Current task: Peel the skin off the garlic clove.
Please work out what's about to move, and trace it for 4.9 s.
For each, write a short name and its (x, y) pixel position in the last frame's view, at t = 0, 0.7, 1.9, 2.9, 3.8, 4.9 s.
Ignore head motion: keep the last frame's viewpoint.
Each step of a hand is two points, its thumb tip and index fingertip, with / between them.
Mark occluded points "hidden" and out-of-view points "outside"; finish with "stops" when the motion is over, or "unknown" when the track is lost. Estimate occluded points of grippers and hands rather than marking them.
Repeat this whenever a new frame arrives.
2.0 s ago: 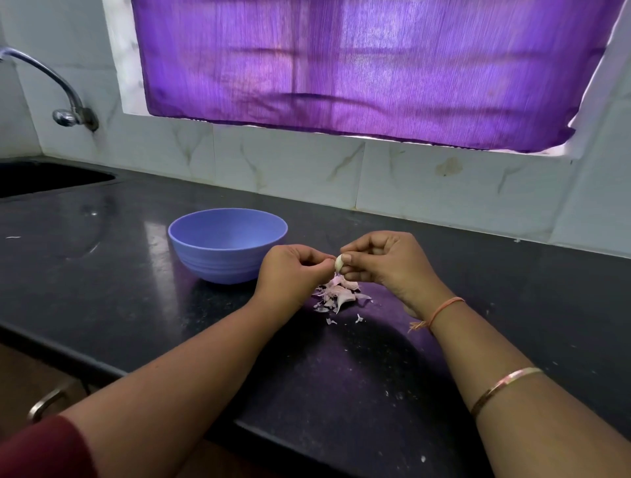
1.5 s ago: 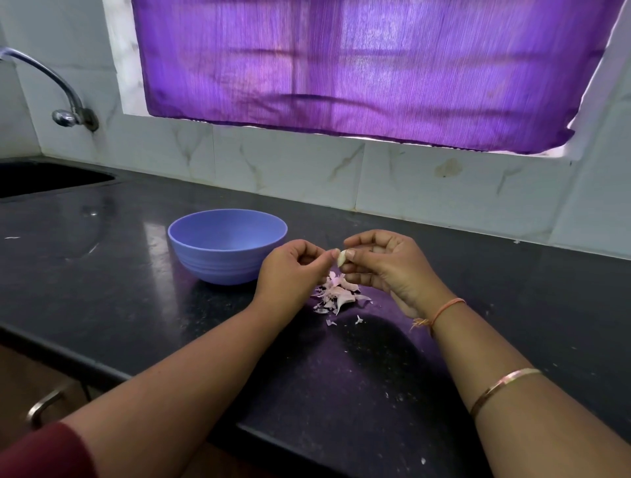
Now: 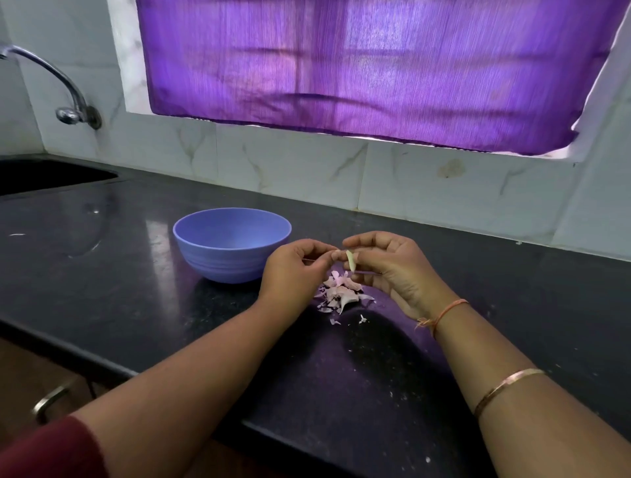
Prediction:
garlic clove: (350, 260) (289, 221) hidden hidden hidden hidden
garlic clove: hidden hidden (351, 284) (347, 262) (354, 280) (349, 259)
left hand: (337, 252)/(341, 252) (326, 258)/(332, 258) (313, 259)/(330, 252) (333, 262)/(342, 254) (327, 255)/(335, 247) (339, 260)/(346, 262)
right hand: (349, 258)/(343, 246) (293, 217)/(296, 215) (347, 280)/(344, 270) (344, 276)/(343, 260) (361, 271)/(356, 273) (353, 253)/(347, 260)

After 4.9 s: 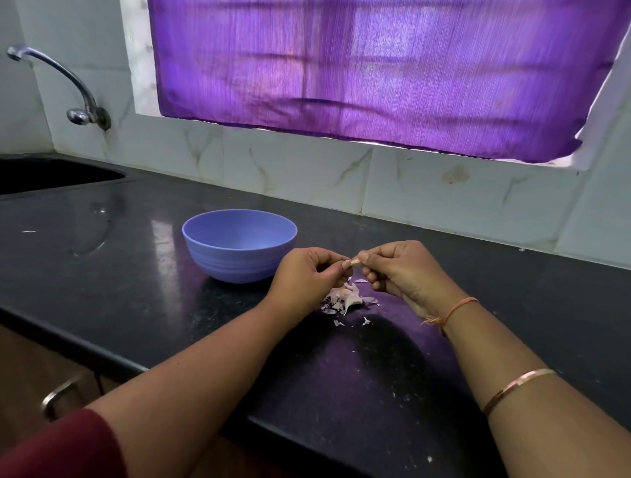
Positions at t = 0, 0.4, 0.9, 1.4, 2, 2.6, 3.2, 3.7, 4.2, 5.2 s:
left hand: (344, 263)/(351, 265) (344, 263)/(349, 267) (336, 260)/(342, 265) (337, 258)/(345, 266) (339, 261)/(343, 269) (335, 263)/(341, 271) (347, 259)/(344, 263) (338, 257)/(346, 250) (343, 256)/(349, 257) (336, 258)/(343, 263)
right hand: (358, 256)/(352, 263) (351, 259)/(345, 265) (342, 265)/(340, 255) (346, 262)/(341, 256) (346, 264)/(341, 253) (343, 257)/(341, 247) (354, 254)/(352, 249) (347, 263)/(345, 255) stops

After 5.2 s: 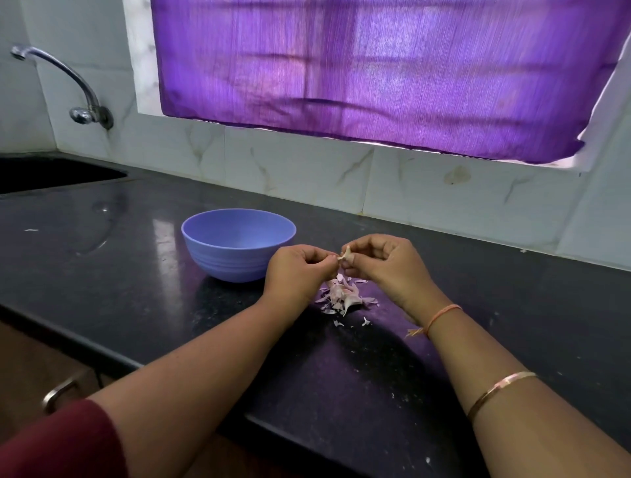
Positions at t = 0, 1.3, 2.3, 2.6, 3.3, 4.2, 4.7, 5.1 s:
garlic clove: (347, 255) (347, 258) (346, 261) (344, 258) (348, 252) (339, 259) (353, 240) (361, 240)
left hand: (336, 258)/(343, 263) (337, 256)/(345, 256) (342, 258)/(348, 262) (338, 257)/(341, 264) (342, 255)/(349, 253) (337, 257)/(342, 261) (332, 257)/(336, 263) (335, 248)/(332, 270)
right hand: (348, 260)/(343, 254) (345, 264)/(344, 247) (345, 265)/(350, 265) (340, 264)/(348, 264) (351, 254)/(345, 250) (342, 262)/(340, 259) (349, 246)/(353, 241) (358, 246)/(363, 240)

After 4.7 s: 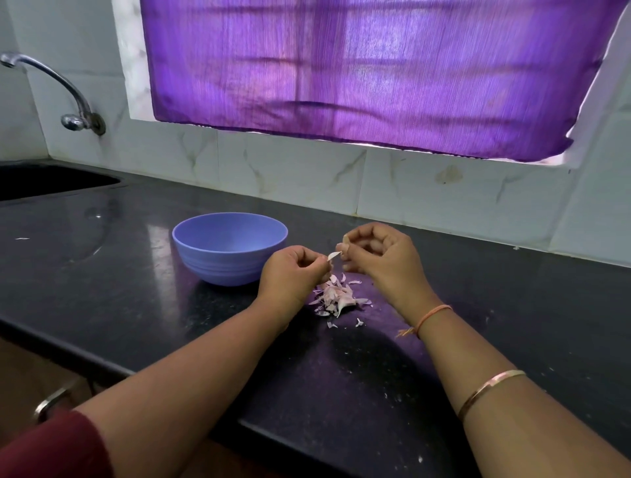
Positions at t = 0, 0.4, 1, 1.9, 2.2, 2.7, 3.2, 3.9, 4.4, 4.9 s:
garlic clove: (345, 241) (353, 241) (337, 251) (356, 236) (349, 249) (338, 256) (343, 256) (342, 255) (341, 258) (356, 247)
left hand: (325, 260)/(329, 265) (328, 250)/(325, 272) (331, 251)/(336, 249) (325, 259)/(330, 262) (337, 263)/(331, 264) (328, 253)/(337, 255) (333, 258)/(341, 260) (328, 256)/(335, 263) (333, 254)/(338, 260) (333, 261)/(331, 256)
right hand: (341, 248)/(345, 243) (350, 248)/(355, 242) (335, 258)/(337, 253) (352, 243)/(354, 238) (349, 250)/(342, 244) (345, 257)/(342, 255) (348, 254)/(342, 248) (348, 254)/(340, 251) (345, 255)/(343, 255) (359, 248)/(357, 244)

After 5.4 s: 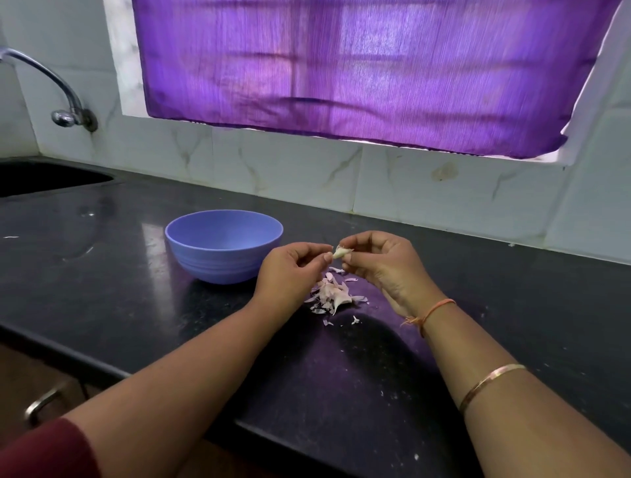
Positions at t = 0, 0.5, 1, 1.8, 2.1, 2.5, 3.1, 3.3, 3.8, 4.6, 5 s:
left hand: (328, 255)/(334, 248) (334, 256)/(341, 263) (332, 261)/(338, 269) (329, 262)/(340, 255) (333, 258)/(339, 261) (331, 262)/(336, 266) (331, 255)/(336, 260) (326, 250)/(331, 259) (329, 250)/(336, 250) (316, 252)/(322, 255) (315, 259)/(331, 255)
right hand: (344, 262)/(340, 247) (340, 257)/(335, 244) (334, 272)/(329, 242) (340, 260)/(338, 249) (339, 263)/(338, 251) (338, 266)/(336, 251) (332, 266)/(328, 248) (338, 258)/(334, 249) (329, 257)/(334, 255) (341, 255)/(346, 254) (344, 258)/(347, 250)

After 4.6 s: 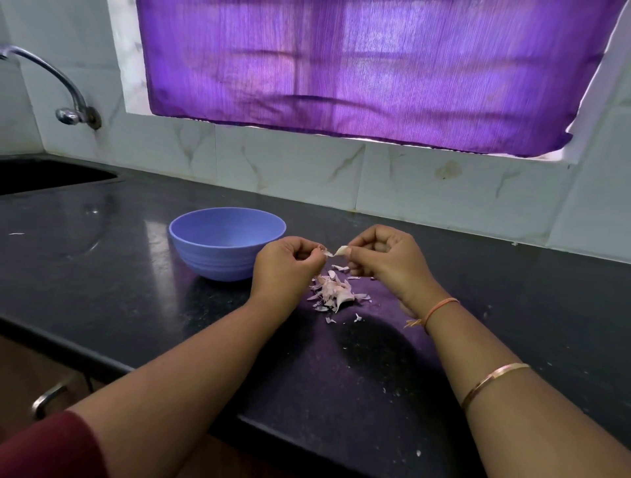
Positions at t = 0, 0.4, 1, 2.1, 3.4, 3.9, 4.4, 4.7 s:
left hand: (319, 250)/(325, 253) (318, 256)/(334, 253) (335, 252)/(341, 252) (331, 253)/(338, 251) (327, 253)/(332, 257) (327, 244)/(323, 260) (333, 249)/(337, 249) (329, 253)/(335, 252)
right hand: (344, 253)/(349, 252) (347, 256)/(350, 248) (339, 258)/(335, 241) (335, 256)/(326, 229) (331, 257)/(329, 238) (339, 258)/(333, 237) (332, 259)/(330, 238) (333, 262)/(329, 241)

